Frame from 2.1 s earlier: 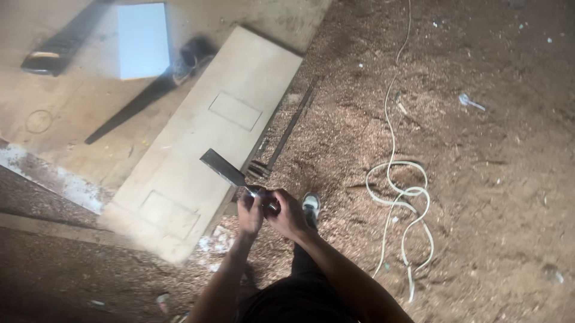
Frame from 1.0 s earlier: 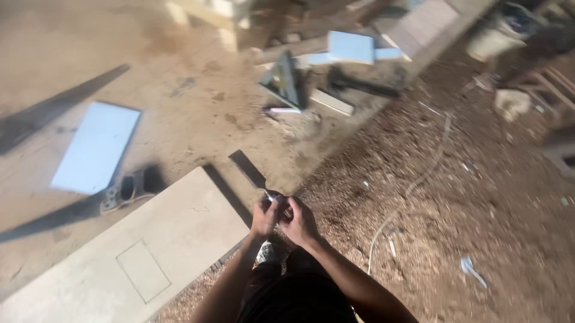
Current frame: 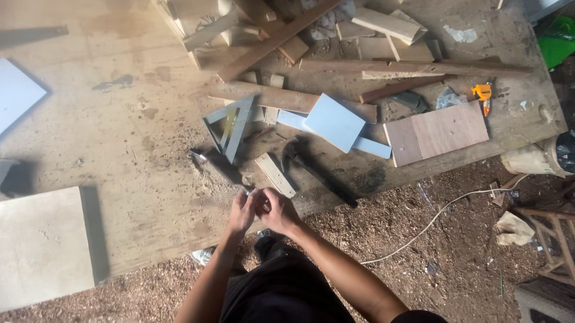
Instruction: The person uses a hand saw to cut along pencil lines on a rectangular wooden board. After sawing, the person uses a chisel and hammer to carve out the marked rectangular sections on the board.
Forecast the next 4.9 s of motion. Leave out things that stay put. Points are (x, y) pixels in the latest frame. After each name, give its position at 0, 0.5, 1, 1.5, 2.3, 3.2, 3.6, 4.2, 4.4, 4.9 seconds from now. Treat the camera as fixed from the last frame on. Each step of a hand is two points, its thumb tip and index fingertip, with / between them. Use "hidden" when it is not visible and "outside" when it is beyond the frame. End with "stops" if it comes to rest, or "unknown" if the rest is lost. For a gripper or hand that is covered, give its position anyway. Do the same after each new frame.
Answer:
wide chisel with wooden handle: (241, 186) (250, 189) (205, 205) (53, 276) outside outside outside outside outside outside
claw hammer with black handle: (316, 171) (316, 171) (246, 184) (41, 272) outside outside outside outside outside outside
left hand: (256, 192)/(260, 193) (258, 193)/(262, 196) (215, 209)/(220, 207) (70, 277)/(63, 267) outside outside outside outside outside outside
right hand: (257, 207)/(260, 199) (292, 171)/(304, 159) (251, 174)/(256, 171) (99, 222)/(109, 220) outside outside outside outside outside outside

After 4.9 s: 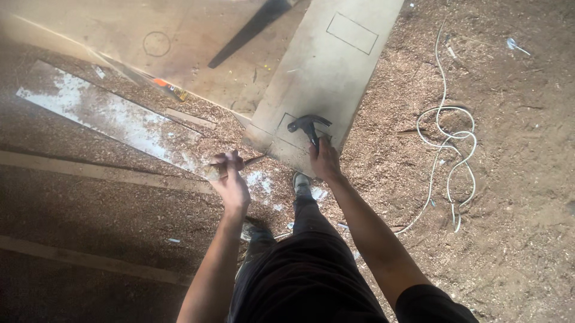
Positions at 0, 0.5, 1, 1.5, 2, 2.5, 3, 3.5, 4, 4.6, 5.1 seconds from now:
wide chisel with wooden handle: (236, 164) (242, 162) (246, 163) (245, 161) (246, 159) (248, 156) (246, 152) (243, 152) (250, 153) (254, 141) (255, 148)
left hand: (230, 155)/(235, 162) (231, 154)/(237, 163) (225, 160)/(236, 168) (227, 155)/(236, 164) (227, 152)/(236, 160) (228, 151)/(240, 159) (222, 145)/(234, 153) (216, 143)/(229, 151) (246, 139)/(248, 147) (232, 136)/(251, 142) (228, 148)/(249, 151)

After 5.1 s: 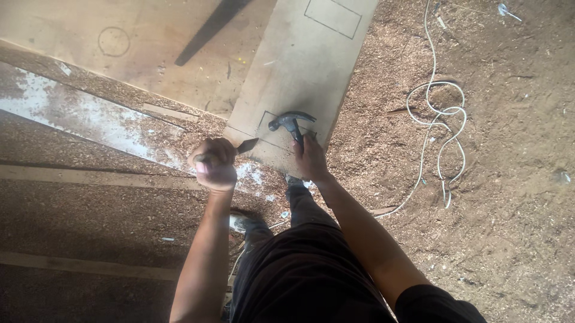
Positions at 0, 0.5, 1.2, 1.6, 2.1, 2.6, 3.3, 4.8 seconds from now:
wide chisel with wooden handle: (228, 153) (218, 149) (240, 166) (246, 167) (243, 168) (228, 184) (216, 196) (229, 188)
claw hammer with black handle: (303, 145) (302, 145) (304, 145) (297, 155) (295, 154) (294, 155) (310, 167) (319, 149)
left hand: (197, 158)/(222, 157) (175, 151)/(203, 151) (234, 168)/(241, 180) (247, 171)/(247, 177) (245, 165)/(245, 173) (216, 187)/(225, 189) (203, 203)/(212, 204) (215, 198)/(227, 191)
right hand: (293, 141)/(300, 140) (294, 141)/(301, 139) (293, 140)/(301, 137) (275, 161)/(295, 142) (275, 165)/(293, 148) (280, 157)/(293, 150) (298, 161)/(317, 150) (310, 140)/(321, 134)

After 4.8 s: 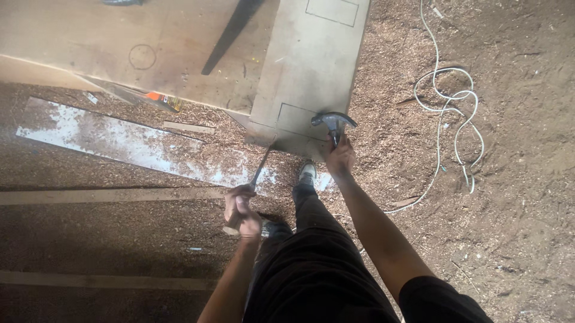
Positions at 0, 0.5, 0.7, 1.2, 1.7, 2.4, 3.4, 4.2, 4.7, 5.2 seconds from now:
wide chisel with wooden handle: (251, 187) (259, 188) (258, 188) (261, 191) (261, 185) (273, 167) (265, 111) (267, 115) (266, 111) (266, 116)
claw hammer with black handle: (337, 145) (341, 143) (344, 145) (341, 147) (340, 143) (338, 152) (292, 188) (285, 190) (280, 180) (312, 131)
left hand: (237, 196)/(249, 191) (251, 204)/(259, 195) (248, 202)/(256, 194) (255, 208)/(263, 197) (251, 206)/(265, 194) (278, 176)/(279, 177) (272, 115)/(274, 120) (276, 118)/(271, 127) (276, 118)/(269, 129) (275, 126)/(272, 135)
right hand: (327, 137)/(338, 131) (333, 135)/(338, 130) (333, 136)/(338, 131) (332, 138)/(341, 133) (333, 136)/(346, 134) (329, 142)/(341, 138) (285, 187)/(286, 178) (278, 181)/(284, 170) (277, 183)/(282, 168) (307, 129)/(315, 120)

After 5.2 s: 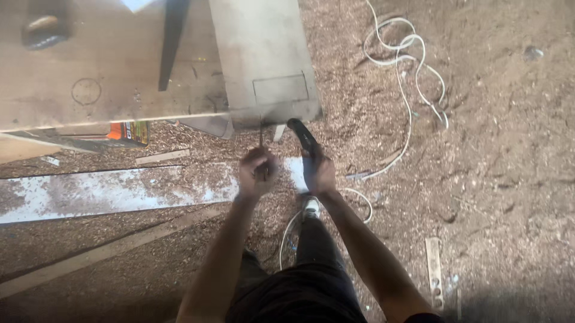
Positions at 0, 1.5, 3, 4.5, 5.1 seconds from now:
wide chisel with wooden handle: (261, 153) (240, 198) (242, 158) (259, 170) (255, 136)
claw hammer with black handle: (311, 154) (297, 136) (301, 133) (302, 126) (327, 137)
left hand: (273, 162)/(272, 171) (243, 195)/(243, 202) (239, 151)/(239, 158) (263, 190)/(266, 185) (264, 135)/(265, 140)
right hand: (305, 153)/(311, 142) (292, 136)/(294, 120) (296, 137)/(298, 120) (300, 127)/(298, 112) (322, 139)/(319, 121)

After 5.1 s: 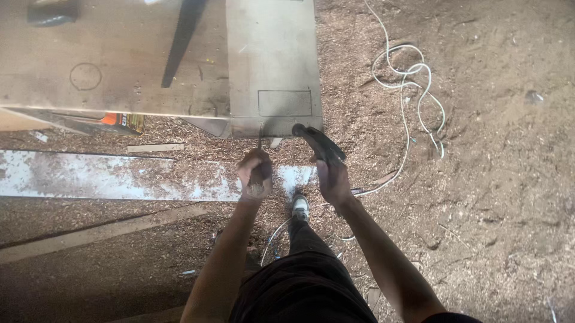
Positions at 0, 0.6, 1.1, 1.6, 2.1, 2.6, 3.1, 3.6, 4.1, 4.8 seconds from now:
wide chisel with wooden handle: (259, 157) (259, 145) (258, 149) (259, 147) (256, 152) (258, 149) (250, 164) (254, 208) (260, 213) (229, 202)
claw hammer with black handle: (326, 157) (297, 206) (290, 216) (292, 211) (291, 214) (301, 214) (305, 149) (304, 157) (295, 161) (297, 159)
left hand: (267, 156)/(268, 160) (268, 145)/(266, 151) (267, 148)/(263, 148) (270, 145)/(267, 151) (270, 149)/(267, 156) (271, 152)/(267, 158) (261, 163)/(265, 170) (266, 225)/(262, 227) (273, 224)/(273, 226) (230, 209)/(231, 218)
right hand: (322, 159)/(318, 142) (291, 210)/(296, 196) (289, 214)/(288, 204) (286, 219)/(292, 203) (287, 216)/(291, 204) (294, 219)/(297, 209) (299, 150)/(304, 144) (301, 160)/(304, 139) (294, 164)/(300, 139) (296, 163)/(304, 139)

